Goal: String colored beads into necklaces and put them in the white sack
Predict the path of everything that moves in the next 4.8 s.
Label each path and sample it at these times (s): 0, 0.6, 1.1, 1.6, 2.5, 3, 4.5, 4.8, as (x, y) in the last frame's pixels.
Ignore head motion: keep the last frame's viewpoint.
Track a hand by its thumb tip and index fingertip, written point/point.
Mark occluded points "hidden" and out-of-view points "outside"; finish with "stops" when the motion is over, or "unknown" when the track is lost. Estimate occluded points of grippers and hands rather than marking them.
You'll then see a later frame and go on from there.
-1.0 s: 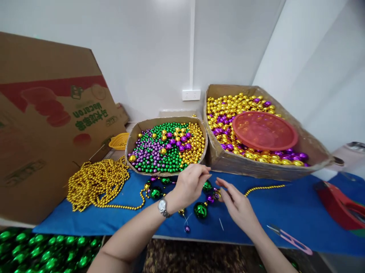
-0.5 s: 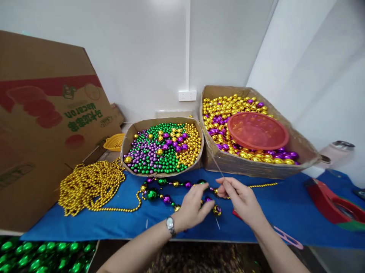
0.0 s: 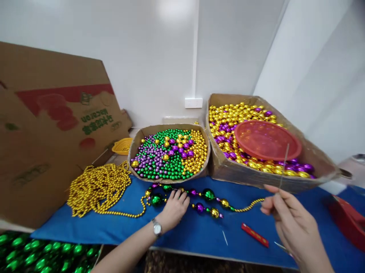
long beading needle: (284, 166) (223, 186) (209, 192) (190, 199) (194, 211) (199, 214) (196, 195) (197, 192)
large green bead: hidden hidden hidden hidden (171, 192) (186, 200) (205, 206) (202, 215)
small gold bead: hidden hidden hidden hidden hidden hidden (188, 182) (195, 205)
left hand: (184, 206)/(190, 199) (69, 222)/(63, 222) unknown
right hand: (271, 194)/(263, 185) (231, 211)/(224, 204) (219, 214)/(211, 209) (204, 227)/(196, 214) (213, 228)/(200, 216) (209, 223)/(201, 214) (215, 223)/(208, 214) (211, 226)/(205, 218)

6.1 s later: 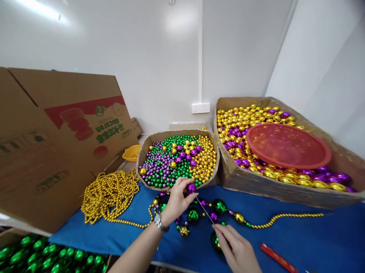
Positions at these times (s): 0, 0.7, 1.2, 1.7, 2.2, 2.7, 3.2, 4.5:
gold, green and purple bead necklace: (206, 210) (206, 210) (206, 210) (206, 210) (206, 210) (206, 210) (206, 210) (205, 219)
long beading needle: (205, 210) (209, 216) (207, 216) (205, 204) (204, 202) (203, 207) (203, 210) (296, 227)
purple oval bead: (191, 188) (198, 199) (195, 200) (214, 218) (214, 217) (212, 220) (212, 222) (224, 239)
small green bead: hidden hidden hidden hidden (190, 173) (192, 189) (193, 194) hidden
left hand: (197, 193)/(196, 180) (200, 206)/(202, 193) (198, 201)/(194, 188) (191, 183)/(191, 179) (192, 175)/(193, 174) (190, 186)/(191, 187) (192, 191)/(194, 189) (231, 229)/(230, 235)
right hand: (219, 232)/(212, 226) (220, 232)/(212, 228) (222, 235)/(213, 227) (223, 233)/(216, 226) (222, 230)/(216, 225) (221, 235)/(214, 228) (220, 237)/(214, 230) (328, 221)/(322, 225)

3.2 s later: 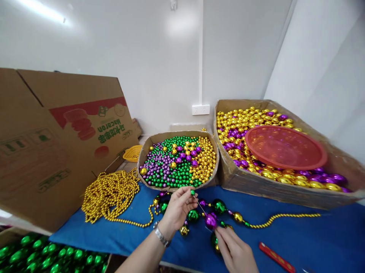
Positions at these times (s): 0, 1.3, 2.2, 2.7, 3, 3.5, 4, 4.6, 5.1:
gold, green and purple bead necklace: (205, 210) (204, 215) (228, 226) (240, 229) (252, 223) (219, 212) (222, 233) (210, 233) (218, 243)
long beading needle: (202, 209) (294, 226) outside outside outside stops
purple oval bead: (211, 221) (223, 238) (211, 212) stops
left hand: (192, 190)/(194, 188) (230, 226)/(229, 233) (235, 174)/(232, 179) (245, 178)/(237, 182) (244, 180)/(238, 183) (242, 180)/(236, 186) (269, 208)/(258, 213) (268, 225)/(256, 225) (267, 202)/(258, 207)
right hand: (219, 235)/(213, 228) (321, 218)/(316, 223) outside outside (336, 221)/(340, 217) (325, 214)/(321, 213) (276, 218)/(259, 209) (271, 215)/(273, 223) (282, 157)/(285, 168)

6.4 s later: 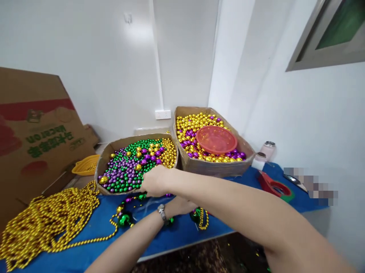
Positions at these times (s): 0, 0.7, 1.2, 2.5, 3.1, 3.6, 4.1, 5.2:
gold, green and purple bead necklace: (168, 212) (167, 208) (170, 205) (169, 207) (168, 206) (169, 204) (172, 205) (174, 183)
large green bead: (179, 212) (179, 212) hidden (179, 214) (177, 214) (190, 204) (191, 208) (171, 164)
purple oval bead: hidden (180, 207) hidden hidden hidden (188, 195) (189, 197) (169, 149)
left hand: (205, 201)/(205, 202) (190, 189)/(190, 190) (190, 188)/(196, 188) (186, 189)/(188, 190) (175, 181)/(176, 190) (177, 178)/(178, 188) (176, 181)/(178, 190) (164, 121)/(164, 132)
right hand: (148, 190)/(144, 189) (193, 204)/(193, 211) (189, 193)/(184, 200) (193, 191)/(194, 198) (193, 200)/(192, 208) (206, 173)/(206, 178) (197, 187)/(193, 183) (182, 131)/(191, 140)

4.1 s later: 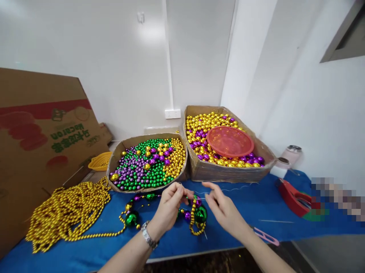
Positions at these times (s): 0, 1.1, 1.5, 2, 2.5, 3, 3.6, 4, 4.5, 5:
gold, green and purple bead necklace: (180, 212) (182, 192) (181, 220) (185, 223) (183, 218) (184, 213) (185, 226) (183, 224) stops
large green bead: (200, 215) (182, 167) (180, 211) (182, 214) (183, 212) (181, 207) (189, 200) (194, 196) (195, 198) (197, 201)
purple oval bead: (197, 202) (180, 151) (190, 197) (194, 201) (194, 199) (190, 196) stops
left hand: (184, 187)/(186, 196) (172, 123)/(172, 136) (191, 171)/(190, 182) (194, 166)/(194, 176) (192, 171)/(193, 181) (193, 178)/(188, 187) (195, 190)/(193, 200) (187, 186)/(187, 196) (189, 193)/(189, 192) (184, 193)/(190, 198)
right hand: (207, 195)/(203, 189) (193, 134)/(202, 144) (197, 177)/(204, 182) (206, 184)/(209, 195) (203, 195)/(205, 180) (195, 195)/(194, 181) (196, 193)/(192, 191) (200, 189)/(199, 193) (195, 189)/(195, 196) (193, 193)/(195, 202)

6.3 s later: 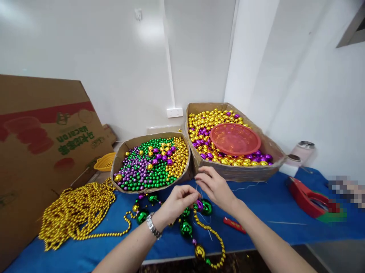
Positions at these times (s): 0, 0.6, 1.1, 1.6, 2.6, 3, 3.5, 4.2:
gold, green and purple bead necklace: (187, 226) (188, 226) (187, 228) (187, 228) (186, 228) (186, 228) (186, 227) (194, 220)
large green bead: (206, 208) (203, 208) hidden hidden (207, 204) (207, 210) (208, 201) (212, 204)
left hand: (200, 195)/(201, 200) (194, 188)/(196, 191) (199, 194)/(199, 199) (193, 189)/(194, 193) (184, 186)/(184, 194) (185, 189)/(183, 197) (202, 188)/(206, 187) (214, 198)/(219, 195)
right hand: (201, 183)/(198, 183) (204, 199)/(201, 195) (193, 197)/(190, 196) (196, 197)/(195, 187) (228, 187)/(227, 193) (221, 190)/(223, 199) (204, 186)/(208, 199) (231, 165)/(224, 170)

